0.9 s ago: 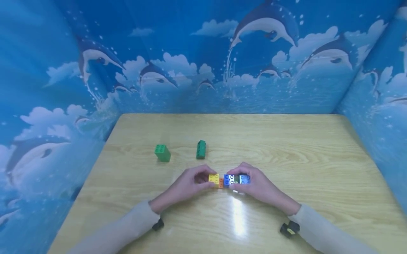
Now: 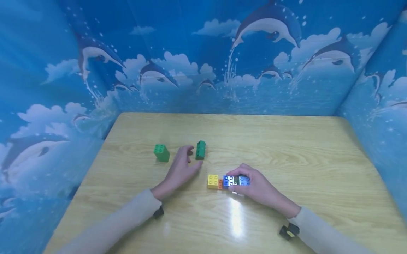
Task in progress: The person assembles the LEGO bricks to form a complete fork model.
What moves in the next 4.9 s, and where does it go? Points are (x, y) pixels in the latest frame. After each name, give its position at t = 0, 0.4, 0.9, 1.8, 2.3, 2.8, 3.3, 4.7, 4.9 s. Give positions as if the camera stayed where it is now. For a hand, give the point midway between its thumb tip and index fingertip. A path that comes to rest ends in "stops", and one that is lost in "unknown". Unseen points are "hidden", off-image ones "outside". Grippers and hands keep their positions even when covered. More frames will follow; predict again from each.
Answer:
flat dark green LEGO plate: (200, 150) (200, 149) (202, 148) (208, 149) (217, 156) (222, 156) (225, 158) stops
left hand: (197, 154) (201, 152) (199, 151) (205, 149) (213, 157) (216, 157) (219, 158) (213, 179) (212, 183)
right hand: (227, 183) (227, 183) (227, 183) (227, 183) (227, 183) (227, 183) (227, 182) (241, 182) (244, 184)

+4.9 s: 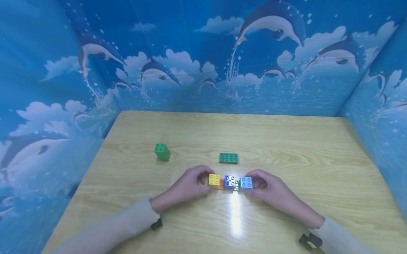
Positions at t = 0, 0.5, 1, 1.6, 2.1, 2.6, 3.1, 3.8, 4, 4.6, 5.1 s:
LEGO fork head with yellow, blue and light blue prongs: (230, 182) (229, 175) (231, 157) stops
left hand: (213, 183) (213, 176) (213, 158) (213, 152) (213, 154) (223, 151) (226, 152) (226, 153) (226, 153) (221, 154) (206, 162)
right hand: (245, 184) (247, 177) (247, 160) (245, 153) (246, 155) (236, 150) (231, 151) stops

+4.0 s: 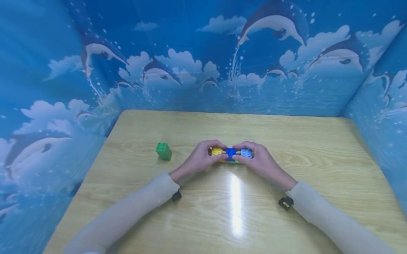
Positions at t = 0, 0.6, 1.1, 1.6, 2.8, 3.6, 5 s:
tall green LEGO block: (164, 152) (164, 152) (164, 152) (164, 152) (164, 152) (169, 154) (214, 176)
left hand: (228, 153) (223, 154) (207, 162) (182, 167) (163, 153) (167, 157) (212, 179)

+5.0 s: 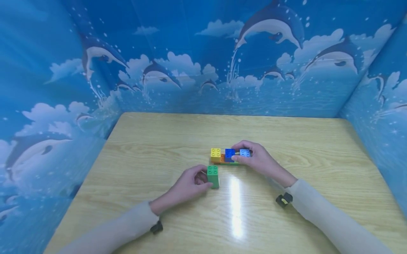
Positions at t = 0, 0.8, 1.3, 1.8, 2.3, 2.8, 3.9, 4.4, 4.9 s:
LEGO fork head with yellow, blue and light blue prongs: (230, 155) (230, 155) (230, 155) (230, 155) (230, 155) (231, 156) (235, 161) (236, 166) (236, 169)
flat dark green LEGO plate: (230, 164) (230, 164) (230, 164) (230, 164) (230, 164) (230, 164) (235, 174) (235, 179) (235, 182)
tall green LEGO block: (213, 176) (234, 184) (234, 183) (234, 187) stops
left hand: (211, 180) (230, 187) (228, 187) (215, 177) (210, 156) (216, 157) (215, 160) (216, 165) (216, 169)
right hand: (232, 154) (232, 153) (232, 153) (236, 148) (245, 152) (245, 155) (254, 156) (255, 163) (256, 166)

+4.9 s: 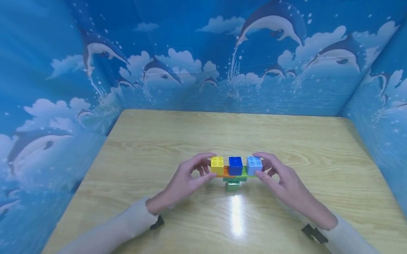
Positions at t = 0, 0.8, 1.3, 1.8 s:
left hand: (216, 167) (216, 175) (215, 173) (215, 171)
right hand: (256, 164) (257, 170) (256, 172) (254, 171)

